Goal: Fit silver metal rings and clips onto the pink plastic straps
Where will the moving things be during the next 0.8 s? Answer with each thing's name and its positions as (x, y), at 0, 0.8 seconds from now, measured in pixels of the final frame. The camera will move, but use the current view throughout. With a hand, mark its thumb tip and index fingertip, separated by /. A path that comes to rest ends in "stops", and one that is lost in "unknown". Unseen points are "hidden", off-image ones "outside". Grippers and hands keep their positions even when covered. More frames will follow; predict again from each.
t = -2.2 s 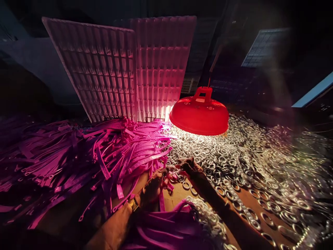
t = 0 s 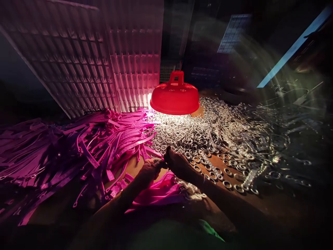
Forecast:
pink plastic strap: (157, 169) (165, 179)
silver metal ring: (166, 158) (168, 173)
left hand: (166, 161)/(162, 166) (166, 169)/(163, 178)
right hand: (164, 160)/(165, 158) (165, 188)/(161, 178)

